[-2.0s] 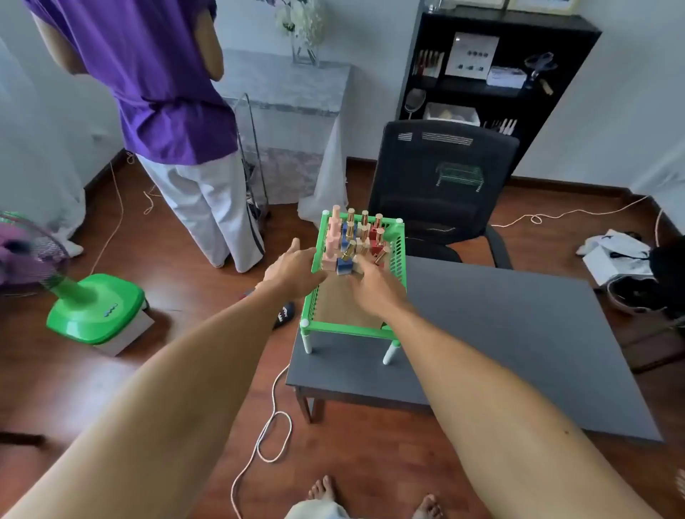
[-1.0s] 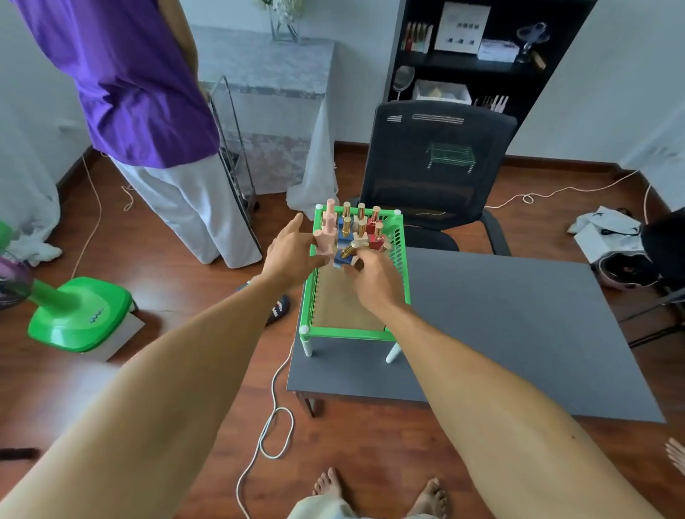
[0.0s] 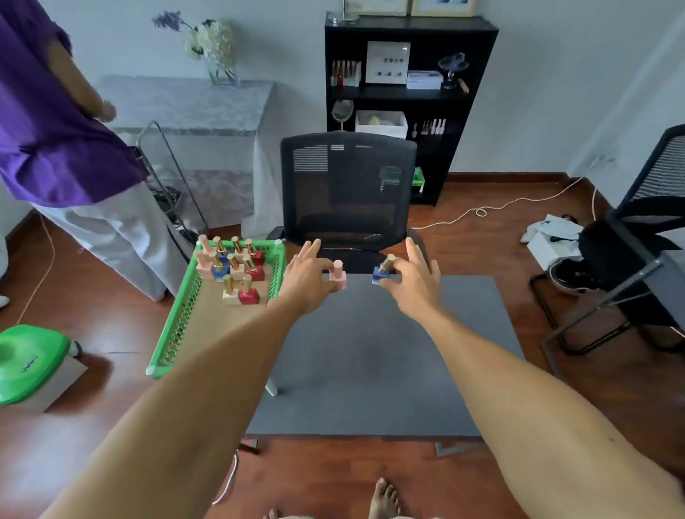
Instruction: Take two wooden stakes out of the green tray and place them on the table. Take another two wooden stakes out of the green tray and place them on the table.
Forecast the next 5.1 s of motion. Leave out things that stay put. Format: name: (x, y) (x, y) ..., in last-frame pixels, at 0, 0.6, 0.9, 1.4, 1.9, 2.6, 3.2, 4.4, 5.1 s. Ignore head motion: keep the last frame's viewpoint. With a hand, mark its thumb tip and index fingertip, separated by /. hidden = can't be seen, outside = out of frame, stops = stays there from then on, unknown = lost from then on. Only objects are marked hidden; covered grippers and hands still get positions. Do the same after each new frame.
pink nail polish bottle (pink stake): (338, 276) (348, 317) (344, 314) stops
blue nail polish bottle with gold cap (blue stake): (383, 271) (376, 314) (368, 314) stops
white nail polish bottle with gold cap (white stake): (230, 292) (230, 292) (230, 292) (230, 292) (230, 292) (230, 292) (230, 292) (228, 278) (368, 266)
red nail polish bottle with gold cap (red stake): (248, 292) (248, 292) (248, 292) (248, 292) (248, 292) (248, 292) (248, 292) (262, 276) (414, 273)
left hand: (344, 283)/(338, 276) (350, 324)/(347, 312) (344, 321)/(341, 311) (340, 318)/(337, 306) (338, 285)/(331, 247) (280, 263)/(256, 227) (211, 300)/(200, 265) (231, 288)/(225, 274) (370, 277)/(363, 263)
right hand: (382, 280)/(383, 273) (378, 323)/(378, 317) (371, 322)/(372, 316) (366, 318)/(368, 309) (376, 272)/(393, 253) (324, 257)/(346, 228) (243, 295)/(266, 270) (256, 284)/(265, 281) (415, 281)/(413, 274)

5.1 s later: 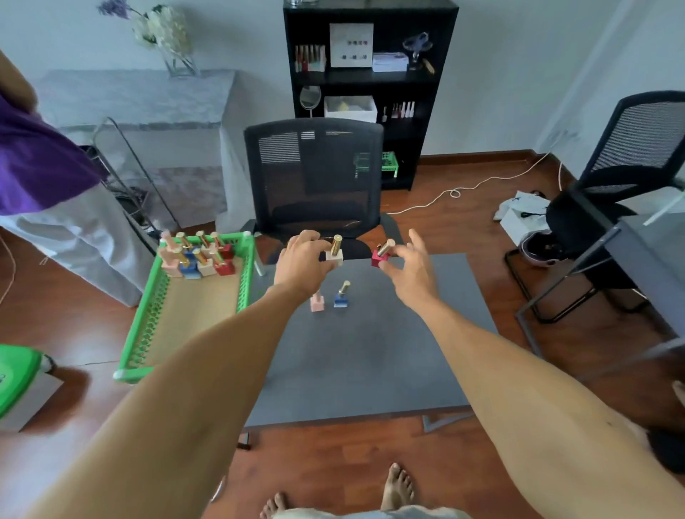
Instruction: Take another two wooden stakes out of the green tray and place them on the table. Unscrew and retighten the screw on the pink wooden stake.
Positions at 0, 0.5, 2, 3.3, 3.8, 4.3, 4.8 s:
pink nail polish bottle (pink stake): (317, 302) (317, 302) (317, 302) (317, 302) (312, 301) (316, 316) (335, 328)
white nail polish bottle with gold cap (white stake): (334, 251) (387, 286) (386, 296) stops
red nail polish bottle with gold cap (red stake): (381, 256) (414, 282) (408, 295) stops
left hand: (337, 262)/(329, 250) (388, 293)/(387, 287) (392, 321)/(364, 297) (317, 350)/(289, 324) (316, 354)/(290, 328) (311, 353)/(290, 328) (314, 346)/(315, 330)
right hand: (382, 263)/(380, 256) (418, 286)/(414, 280) (411, 324)/(432, 297) (323, 321)/(328, 298) (313, 305)/(309, 299) (322, 322)/(316, 318) (329, 333)/(339, 335)

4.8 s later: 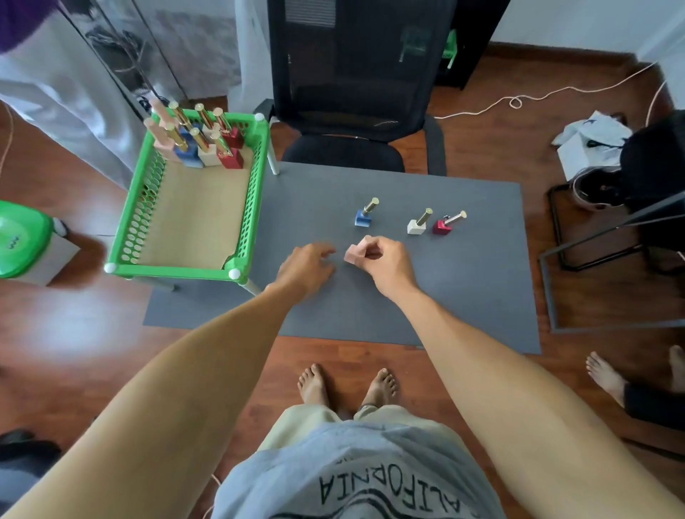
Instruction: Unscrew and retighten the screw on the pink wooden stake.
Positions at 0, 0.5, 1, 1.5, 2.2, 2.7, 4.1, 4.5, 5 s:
pink nail polish bottle (pink stake): (356, 253) (350, 251) (337, 245) (338, 245) (345, 248) stops
left hand: (330, 266)/(333, 249) (346, 261)/(346, 248) (341, 250)/(335, 249) (331, 250)/(334, 248) (337, 250)/(336, 252) stops
right hand: (349, 257)/(360, 260) (358, 266)/(360, 260) (365, 235)/(367, 235) (370, 248)/(365, 241) (367, 245)/(366, 239) (371, 240)/(373, 241) (370, 247)/(370, 235) (373, 239)/(373, 243) (372, 245)/(370, 249)

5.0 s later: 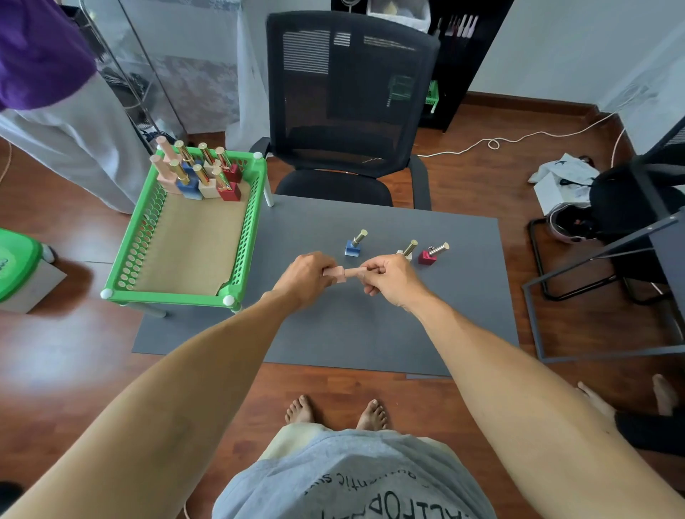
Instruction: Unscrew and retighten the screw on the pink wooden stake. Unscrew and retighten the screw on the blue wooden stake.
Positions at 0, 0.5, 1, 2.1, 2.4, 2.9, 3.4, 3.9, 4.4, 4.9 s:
pink nail polish bottle (pink stake): (339, 274) (336, 272) (337, 257) (316, 242) stops
blue nail polish bottle with gold cap (blue stake): (354, 246) (354, 246) (354, 246) (354, 246) (354, 246) (354, 246) (357, 250) (353, 260) (352, 265) (347, 261)
left hand: (332, 276)/(331, 278) (330, 276)/(330, 276) (329, 303)/(286, 263) (326, 301)/(283, 266) (327, 302)/(284, 268) (326, 303)/(283, 269) (317, 304)/(289, 270) (339, 276)/(338, 261) (344, 278)/(343, 268) (338, 269)/(339, 265)
right hand: (361, 273)/(359, 277) (361, 269)/(357, 269) (352, 250)/(350, 261) (319, 234)/(324, 225) (352, 262)/(359, 258) (351, 254)/(353, 247) (357, 258)/(354, 253) (364, 272)/(355, 271) (372, 268)/(369, 251) (377, 257)/(372, 252)

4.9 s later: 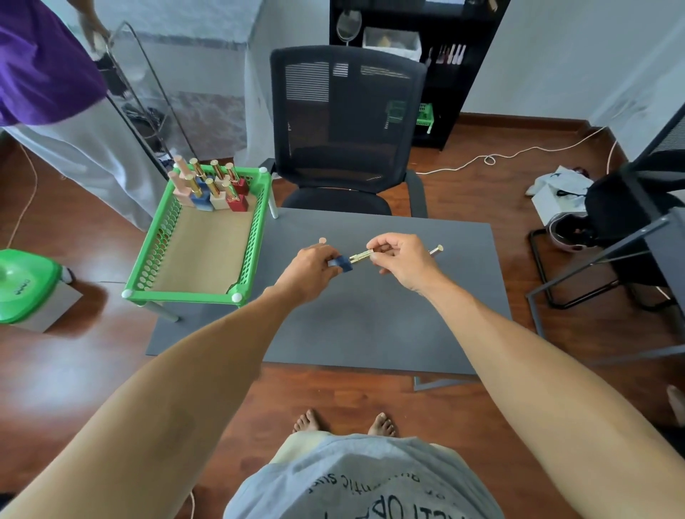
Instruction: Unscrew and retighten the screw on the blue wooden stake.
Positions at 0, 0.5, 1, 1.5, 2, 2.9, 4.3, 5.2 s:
left hand: (338, 268)/(338, 265) (336, 272)/(336, 268) (335, 269)/(336, 266) (334, 268)/(334, 266) (333, 269)/(333, 266) (332, 267)/(332, 263) (327, 297)/(290, 266) (327, 295)/(288, 270)
right hand: (374, 257)/(368, 251) (372, 252)/(376, 272) (375, 257)/(372, 265) (369, 264)/(366, 258) (364, 265)/(362, 255) (362, 263)/(359, 263) (364, 259)/(362, 264) (348, 246)/(348, 248)

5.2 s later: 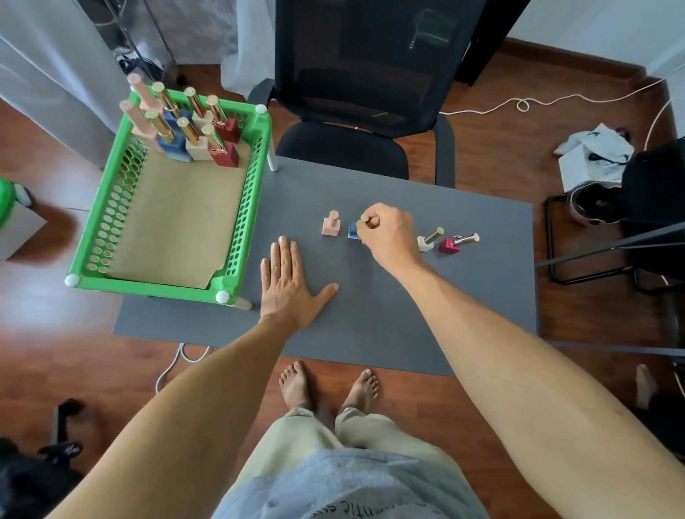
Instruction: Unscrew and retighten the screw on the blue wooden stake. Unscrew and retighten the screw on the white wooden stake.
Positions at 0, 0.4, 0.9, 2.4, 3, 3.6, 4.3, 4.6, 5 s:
white nail polish bottle with gold cap (white stake): (428, 241) (428, 241) (428, 241) (364, 257) (347, 258) stops
left hand: (333, 281)/(288, 244) (333, 281)/(288, 244) (333, 282)/(287, 245) (354, 263)/(356, 244) (345, 263)/(348, 254) (345, 262)/(341, 262) (346, 259)/(344, 256) stops
right hand: (366, 224)/(365, 226) (358, 225)/(366, 222) (414, 262)/(434, 247) (367, 259)/(359, 257) (374, 239)/(371, 252) (380, 253)/(372, 245) (384, 250)/(378, 254) (376, 253)/(376, 240) (382, 251)/(379, 265)

